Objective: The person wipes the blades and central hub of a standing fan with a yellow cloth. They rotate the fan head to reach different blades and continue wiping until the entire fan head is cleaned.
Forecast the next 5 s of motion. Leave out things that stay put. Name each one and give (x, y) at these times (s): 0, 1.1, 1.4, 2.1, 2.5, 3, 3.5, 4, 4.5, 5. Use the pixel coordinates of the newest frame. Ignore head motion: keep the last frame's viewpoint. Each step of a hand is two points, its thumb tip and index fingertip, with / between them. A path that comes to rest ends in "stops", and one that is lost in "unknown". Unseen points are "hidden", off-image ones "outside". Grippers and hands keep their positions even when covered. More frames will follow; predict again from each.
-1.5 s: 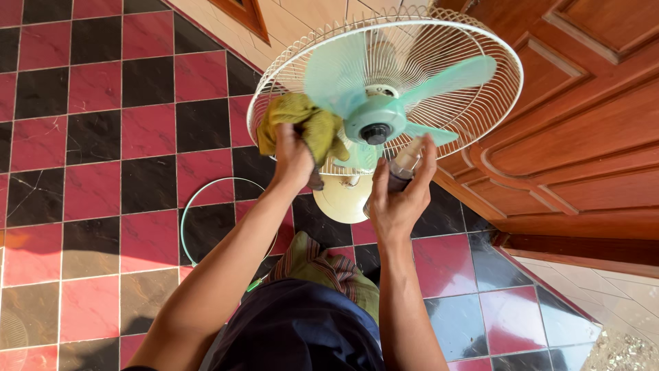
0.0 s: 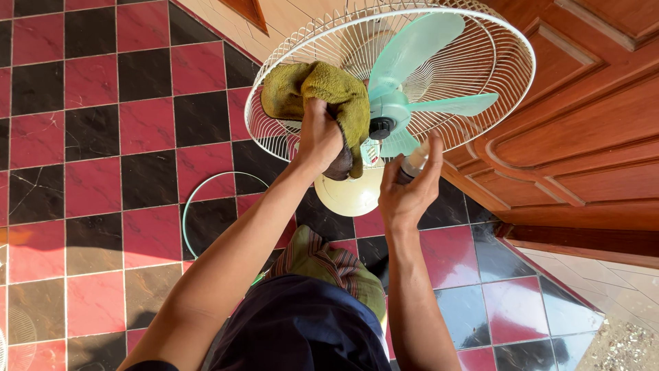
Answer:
yellow cloth: (327, 95) (306, 165) (312, 153) (327, 135) (327, 131) (329, 129) (337, 130) (341, 142) (339, 130) (348, 122)
small spray bottle: (414, 164) (408, 181) (398, 180) (398, 145) (395, 106) (389, 118) (403, 144) (424, 157) (423, 144) (431, 129)
left hand: (360, 108)/(358, 87) (310, 152)/(305, 139) (319, 144)/(314, 122) (340, 130)/(338, 102) (344, 127)/(345, 107) (345, 127)/(346, 100) (350, 127)/(350, 100) (363, 147)/(356, 109) (344, 122)/(342, 103) (370, 124)/(364, 103)
right hand: (403, 157)/(439, 137) (397, 174)/(430, 159) (390, 171)/(419, 153) (388, 134)/(421, 115) (390, 94)/(416, 64) (383, 105)/(404, 76) (396, 134)/(422, 105) (408, 149)/(448, 123) (412, 134)/(436, 109) (419, 120)/(444, 91)

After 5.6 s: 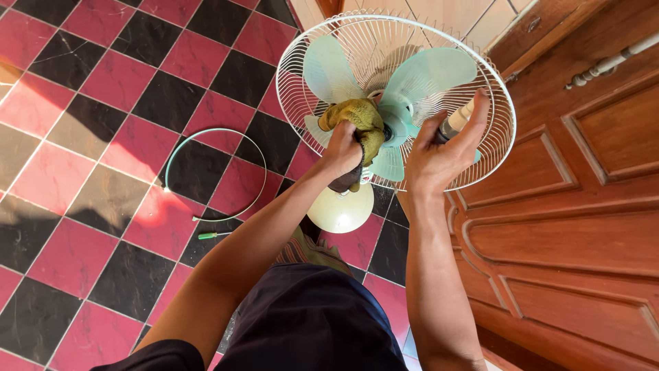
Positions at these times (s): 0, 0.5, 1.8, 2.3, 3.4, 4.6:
yellow cloth: (360, 124) (375, 122) (349, 99) (356, 106) (320, 108) (305, 139)
small spray bottle: (454, 124) (443, 135) (403, 98) (430, 96) (361, 97) (358, 144)
standing fan head with mint blades: (392, 122) (400, 119) (388, 109) (389, 111) (398, 106) (391, 111)
left hand: (375, 137)/(376, 132) (395, 137)/(402, 102) (365, 106)/(366, 94) (376, 116)/(375, 107) (333, 109)/(329, 84) (309, 142)/(312, 133)
right hand: (448, 114)/(484, 92) (434, 125)/(469, 109) (396, 91)/(419, 65) (424, 87)/(452, 63) (355, 95)/(361, 65) (353, 140)/(358, 118)

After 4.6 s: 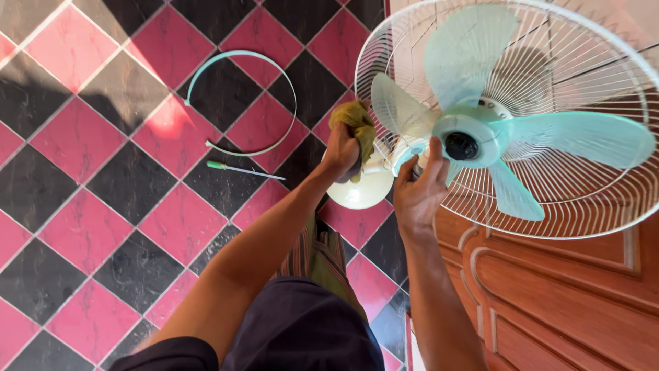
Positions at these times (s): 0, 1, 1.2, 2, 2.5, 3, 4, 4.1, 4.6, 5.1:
yellow cloth: (356, 126) (362, 126) (367, 131) (388, 165) (383, 191) (397, 228) (372, 210) (375, 212) (380, 226) (403, 237)
small spray bottle: (422, 163) (378, 128) (409, 137) (452, 202) (515, 251) outside (453, 341) (448, 343) (465, 326) (444, 290)
standing fan head with mint blades: (471, 136) (484, 129) (487, 126) (481, 126) (460, 137) stops
left hand: (360, 131)/(366, 121) (365, 128)/(371, 119) (367, 132)/(375, 125) (401, 173)/(405, 160) (390, 214)/(400, 198) (394, 237)/(413, 230) (365, 155)/(383, 178) (375, 160)/(388, 183) (380, 236)/(373, 228) (398, 251)/(396, 242)
right hand: (417, 155)/(437, 135) (402, 149)/(423, 135) (430, 161)/(459, 152) (444, 204)/(469, 198) (465, 236)/(513, 228) (459, 278)/(467, 251) (405, 255)/(411, 244) (408, 259)/(412, 251) (402, 272)/(414, 259) (391, 265)/(406, 262)

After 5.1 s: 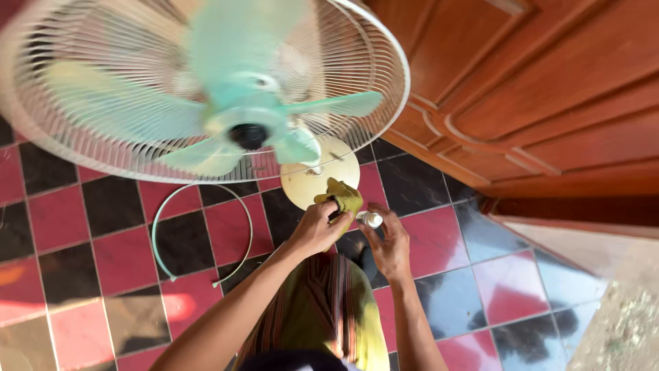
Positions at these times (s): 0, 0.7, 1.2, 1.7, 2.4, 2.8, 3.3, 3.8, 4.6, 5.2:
yellow cloth: (343, 198) (363, 200) (361, 196) (363, 192) (336, 219) (321, 222) (292, 239) (279, 209) (273, 162) (273, 50)
small spray bottle: (370, 220) (393, 170) (388, 174) (358, 202) stops
standing fan head with mint blades: (247, 120) (247, 120) (247, 120) (247, 120) (247, 120) (247, 120) (247, 120) (247, 120) (247, 120) (213, 69)
left hand: (350, 212)/(346, 206) (362, 210)/(359, 213) (363, 205)/(358, 208) (366, 198)/(362, 199) (333, 215)/(340, 210) (298, 213)/(305, 213) (282, 215)/(291, 207) (218, 172)/(253, 165) (224, 102)/(230, 97) outside
right hand: (362, 226)/(370, 209) (385, 196)/(394, 188) (377, 202)/(383, 194) (372, 202)/(384, 190) (357, 221)/(354, 216) (374, 229)/(373, 224) (303, 258)/(284, 247) (293, 205)/(278, 185) (272, 162)/(277, 133) (217, 70)/(223, 45)

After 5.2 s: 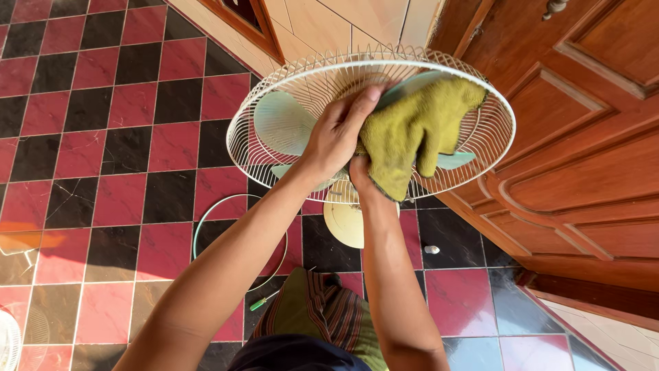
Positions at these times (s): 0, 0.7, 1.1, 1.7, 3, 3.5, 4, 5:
yellow cloth: (414, 129) (372, 171) (410, 120) (372, 177) (389, 138) (460, 124) (475, 155) (469, 170)
standing fan head with mint blades: (366, 139) (367, 137) (363, 143) (366, 140) (371, 140) (378, 141) (371, 147) (360, 154)
left hand: (371, 94)/(392, 91) (390, 104)/(399, 94) (381, 99)/(389, 105) (392, 93)/(390, 108) (376, 80)/(395, 79) (408, 135)/(433, 93) (394, 141)/(425, 103) (281, 318)/(280, 318)
right hand: (359, 135)/(369, 116) (328, 186)/(337, 165) (352, 131)/(365, 101) (326, 180)/(337, 159) (345, 145)/(354, 121) (421, 115)/(438, 90) (419, 155)/(432, 103) (457, 183)/(468, 166)

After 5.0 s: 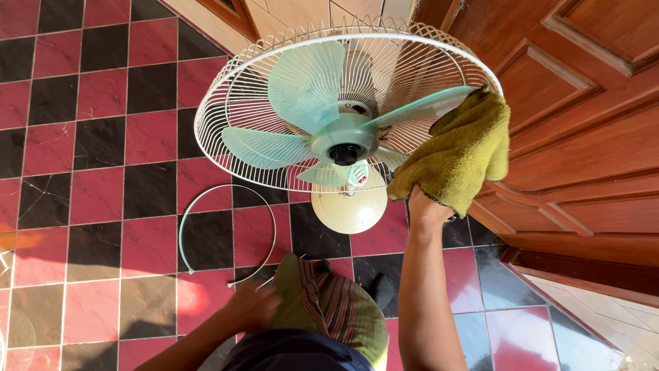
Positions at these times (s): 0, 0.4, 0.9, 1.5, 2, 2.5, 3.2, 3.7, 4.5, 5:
yellow cloth: (458, 153) (440, 150) (423, 145) (397, 146) (426, 149) (381, 133) (365, 144) (385, 92) (368, 100) (353, 172)
standing fan head with mint blades: (346, 138) (355, 139) (356, 132) (356, 128) (356, 125) (357, 118) (361, 117) (364, 119) (363, 121) (356, 121)
left hand: (271, 308)/(270, 308) (269, 328)/(281, 308) (376, 149)/(381, 117) (401, 79)/(418, 70) (386, 71)/(402, 70) (344, 66)/(377, 69) (321, 65)/(372, 67) (331, 80)/(362, 71) (318, 78)/(355, 76) (307, 73)/(359, 67)
right hand: (446, 166)/(457, 148) (414, 157)/(420, 146) (376, 147)/(388, 130) (356, 132)/(375, 114) (383, 138)/(394, 129) (333, 149)/(343, 117) (323, 165)/(330, 131) (337, 110)/(339, 71) (322, 128)/(328, 88) (326, 190)/(321, 171)

